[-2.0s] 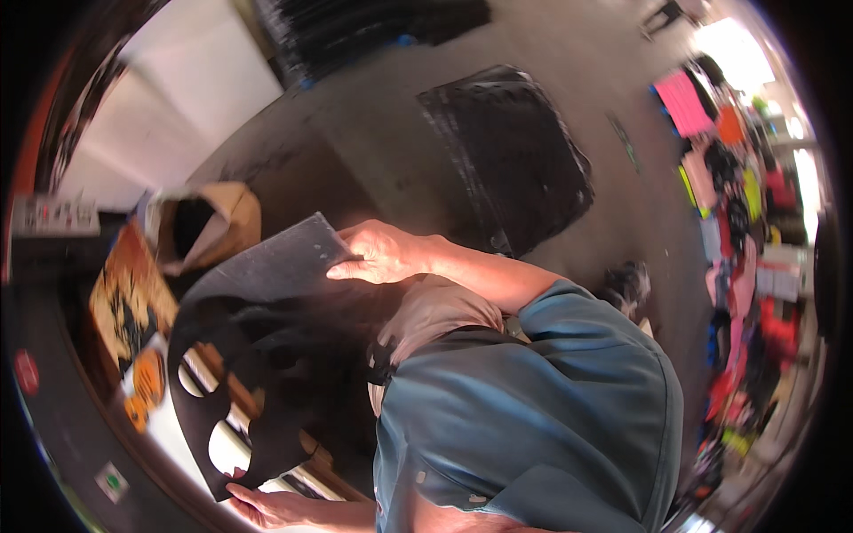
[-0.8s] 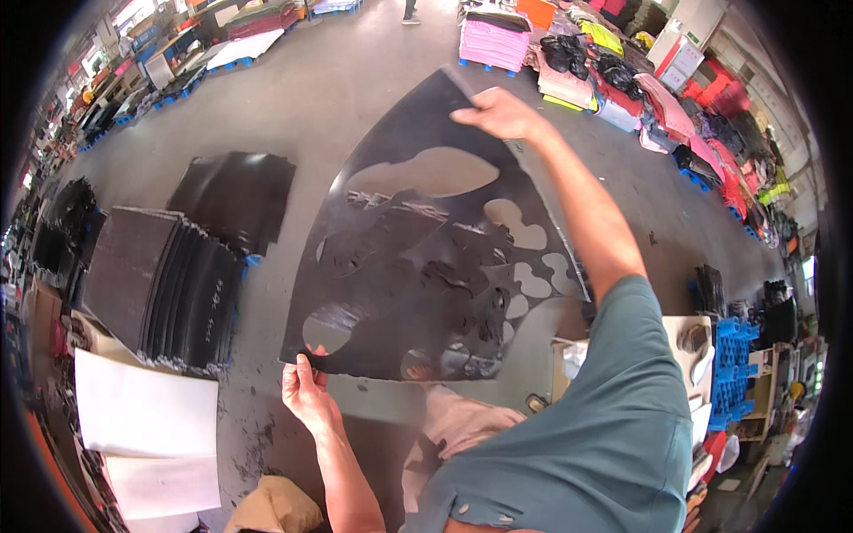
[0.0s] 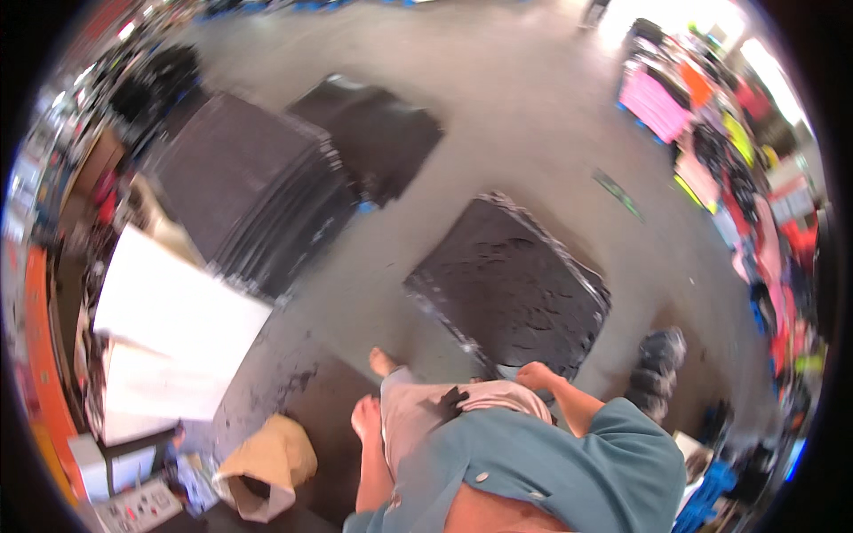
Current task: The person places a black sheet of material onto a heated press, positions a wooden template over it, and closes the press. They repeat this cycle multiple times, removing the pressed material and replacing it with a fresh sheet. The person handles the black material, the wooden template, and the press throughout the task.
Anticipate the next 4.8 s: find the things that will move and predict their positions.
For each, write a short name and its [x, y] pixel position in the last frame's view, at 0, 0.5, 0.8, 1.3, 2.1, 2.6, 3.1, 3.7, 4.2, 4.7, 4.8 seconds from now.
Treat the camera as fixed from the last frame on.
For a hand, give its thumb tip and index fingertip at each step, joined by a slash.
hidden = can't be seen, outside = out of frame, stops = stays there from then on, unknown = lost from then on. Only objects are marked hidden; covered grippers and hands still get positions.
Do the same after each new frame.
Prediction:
large black rubber sheet: [229, 167] [229, 167] [229, 167] [217, 166] [212, 168] [205, 161] [187, 199] [195, 374] [206, 468] outside hidden
left hand: [366, 395]/[372, 398] [265, 265]/[265, 263] [206, 230]/[196, 229] [207, 201]/[190, 201] [212, 198]/[193, 198] [197, 190]/[183, 200] [173, 259]/[181, 254] [282, 417]/[278, 416] outside/[321, 523] outside outside
right hand: [515, 377]/[515, 377] [388, 244]/[390, 246] [273, 156]/[274, 152] [207, 135]/[210, 122] [196, 129]/[201, 114] [233, 156]/[234, 149] [217, 175]/[221, 151] [94, 316]/[84, 288] [134, 406]/[116, 387] unknown

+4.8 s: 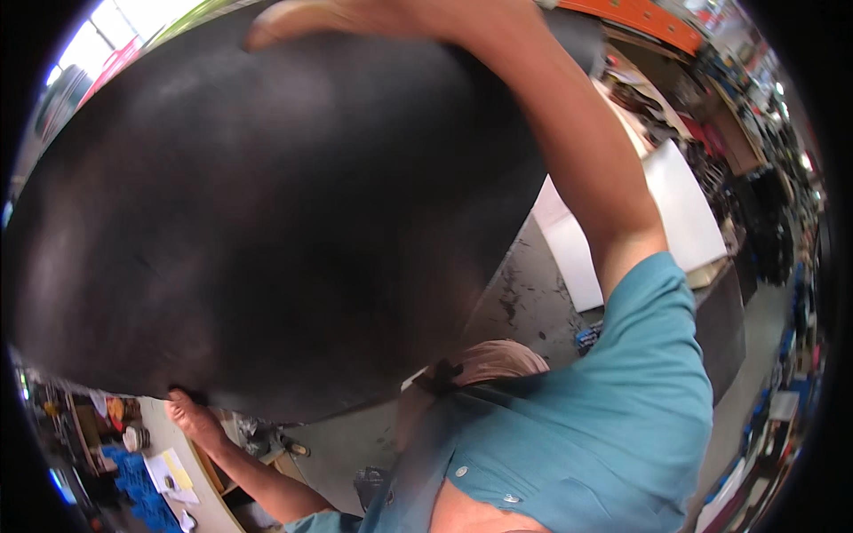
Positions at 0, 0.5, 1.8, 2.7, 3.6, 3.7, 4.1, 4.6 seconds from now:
large black rubber sheet: [280, 220] [277, 255] [248, 249] [206, 234] [241, 228] [232, 227] [228, 230] [216, 228]
orange wooden cutting template: [294, 173] [294, 173] [294, 173] [285, 162] [262, 159] [256, 169] [260, 177] [245, 174]
left hand: [174, 386]/[191, 382] [197, 366]/[210, 382] [155, 258]/[154, 257] [220, 240]/[218, 211] [221, 256]/[214, 226] [183, 256]/[169, 244] [150, 261]/[148, 269] [150, 258]/[150, 258]
right hand: [269, 35]/outside [367, 205]/[387, 182] [299, 198]/[319, 188] [290, 196]/[305, 161] [261, 202]/[283, 161] [259, 216]/[275, 175] [266, 223]/[273, 186] [248, 219]/[259, 184]

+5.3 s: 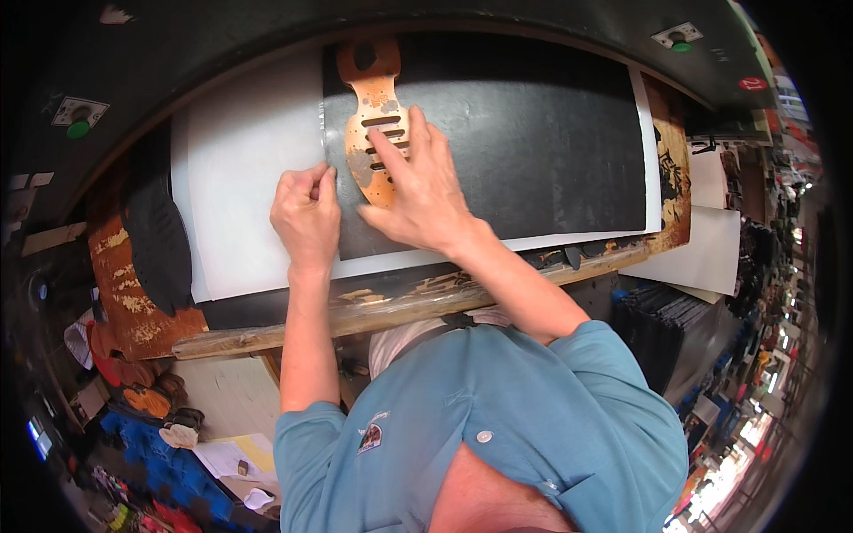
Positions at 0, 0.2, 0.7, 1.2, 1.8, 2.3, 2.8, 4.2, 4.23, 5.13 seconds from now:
orange wooden cutting template: [377, 120] [376, 121] [360, 128] [351, 181] [351, 181] [351, 181] [383, 226] [470, 266] [467, 261] [447, 264]
sliding wooden press tray with white cutting board: [420, 180] [420, 180] [420, 180] [424, 182] [432, 164] [415, 183] [435, 307] [435, 307] [435, 307] [458, 290]
black slotted cut-out piece: hidden hidden hidden hidden hidden hidden hidden [208, 343] [206, 338] [285, 448]
left hand: [328, 173]/[325, 167] [328, 172]/[327, 164] [321, 194]/[318, 189] [407, 256]/[397, 270] [400, 229]/[384, 246] [412, 238]/[399, 249] [363, 305]/[360, 282] [206, 356]/[189, 353] [208, 354]/[191, 351] [439, 363]/[438, 366]
right hand: [372, 202]/[376, 132] [371, 201]/[376, 139] [360, 205]/[368, 139] [701, 122]/[688, 126] [564, 198]/[568, 205] [576, 202]/[574, 206] [390, 277]/[403, 209] [466, 325]/[475, 262] [462, 319]/[472, 262] [444, 303]/[448, 263]

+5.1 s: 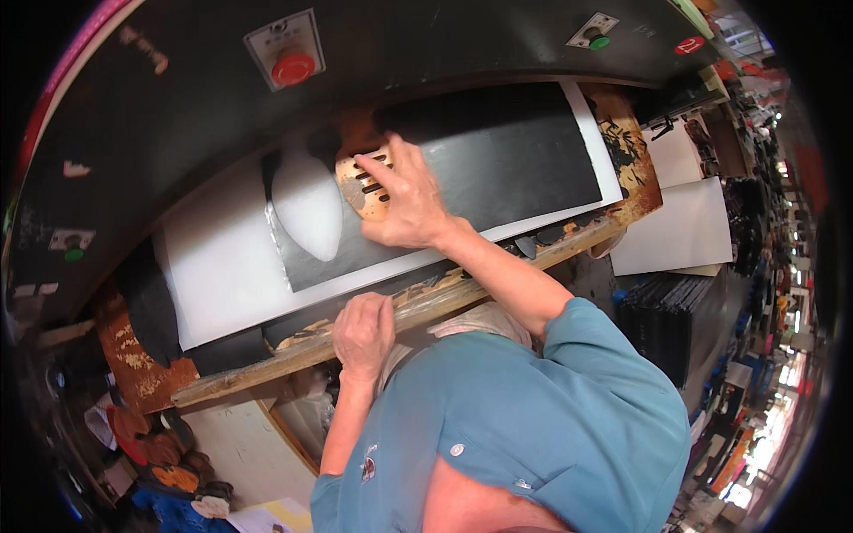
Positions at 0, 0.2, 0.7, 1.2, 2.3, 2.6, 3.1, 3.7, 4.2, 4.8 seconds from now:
orange wooden cutting template: [365, 167] [364, 186] hidden hidden [405, 296] [442, 314] [460, 310] [468, 281] [466, 283] [461, 337]
sliding wooden press tray with white cutting board: [393, 213] [397, 217] [418, 232] [419, 218] [414, 310] [414, 310] [414, 310] [414, 310] [428, 308] [433, 327]
black slotted cut-out piece: hidden hidden hidden hidden hidden [439, 342] [268, 364] [203, 400] [237, 438] [237, 438]
left hand: [385, 301]/[381, 301] [378, 296]/[372, 300] [358, 277]/[350, 285] [351, 263]/[338, 274] [389, 345]/[384, 325] [434, 360]/[409, 335] [255, 385]/[246, 373] [211, 384]/[192, 381] [434, 404]/[434, 403] [397, 388]/[391, 389]
right hand: [371, 213]/[363, 159] [364, 218]/[367, 160] [585, 156]/[583, 163] [508, 210]/[512, 213] [416, 351]/[412, 295] [468, 361]/[453, 288] [485, 342]/[456, 282] [470, 335]/[472, 290] [458, 331]/[471, 286] [584, 288]/[585, 286]

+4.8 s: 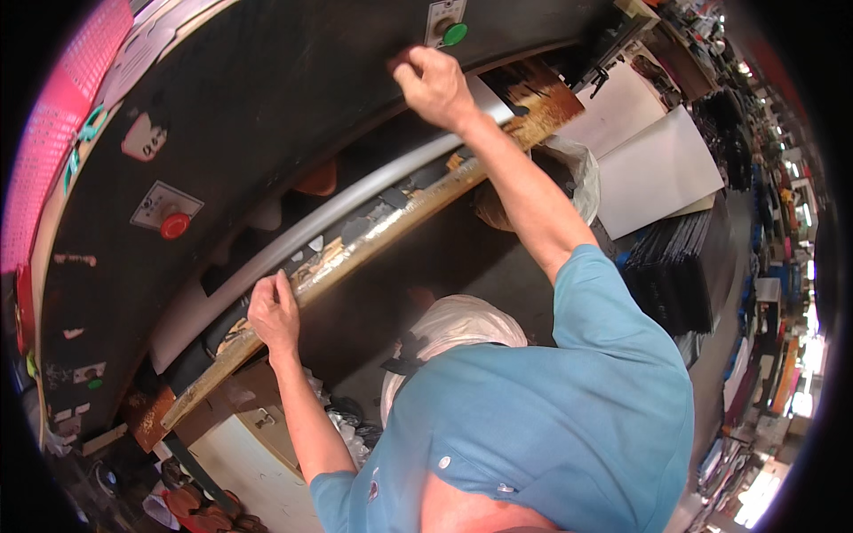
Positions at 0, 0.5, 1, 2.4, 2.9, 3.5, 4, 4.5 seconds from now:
orange wooden cutting template: [317, 179] [317, 179] [317, 179] [363, 232] [383, 213] [383, 213] [403, 256] [403, 256]
sliding wooden press tray with white cutting board: [333, 227] [344, 204] [331, 227] [336, 294] [336, 294] [336, 294] [367, 318] [366, 286]
black slotted cut-out piece: hidden hidden hidden [349, 269] [165, 408] [204, 449] stops
left hand: [280, 273]/[279, 281] [262, 263]/[259, 275] [276, 274]/[274, 287] [341, 302]/[333, 293] [172, 433]/[159, 440] [341, 385]/[343, 381] [358, 370]/[357, 375] [338, 348]/[331, 356]
right hand: [392, 64]/[401, 69] [388, 181]/[401, 184] [399, 192]/[409, 192] [401, 252]/[376, 211] [409, 257]/[395, 201] [412, 267]/[414, 205] [464, 158]/[468, 158] [456, 268]/[463, 269]

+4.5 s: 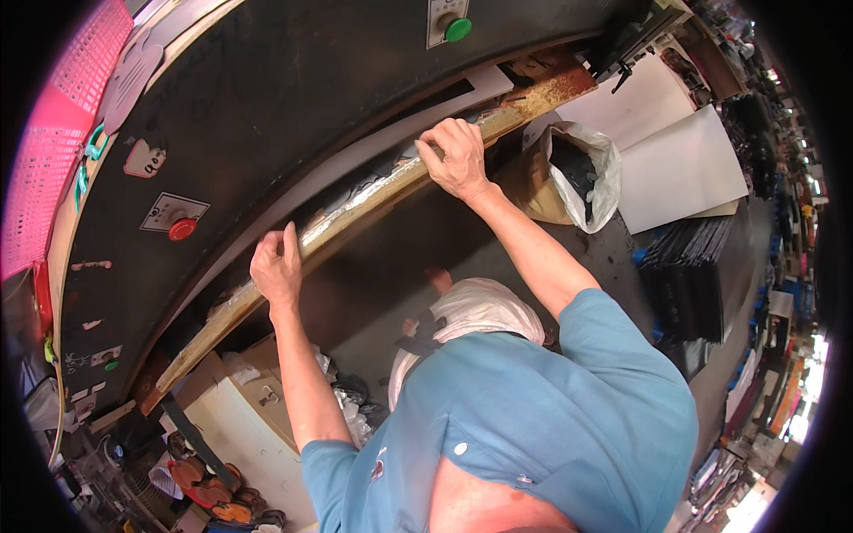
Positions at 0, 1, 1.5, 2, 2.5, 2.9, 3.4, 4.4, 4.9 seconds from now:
large black rubber sheet: [360, 144] [360, 144] [360, 144] [360, 144] [360, 144] [360, 144] [341, 204] [325, 178] [317, 209]
orange wooden cutting template: [352, 109] [352, 109] [347, 151] [361, 134] [356, 134] [334, 144] [336, 145] [336, 145] [332, 137]
sliding wooden press tray with white cutting board: [340, 187] [343, 237] stops
black slotted cut-out piece: hidden hidden hidden [375, 161] [185, 283] [155, 341] stops
left hand: [290, 226]/[283, 238] [341, 295]/[331, 306] [352, 185]/[347, 162] [404, 171]/[392, 148] [180, 305]/[175, 307] [183, 303]/[179, 302] [206, 243]/[206, 249] [211, 239]/[207, 223] [304, 213]/[296, 189]
right hand: [421, 147]/[428, 147] [398, 180]/[410, 134] [385, 193]/[377, 143] [395, 158]/[387, 123] [406, 145]/[396, 113] [378, 176]/[376, 127] [451, 126]/[476, 109] [399, 131]/[422, 101] [376, 202]/[370, 147]

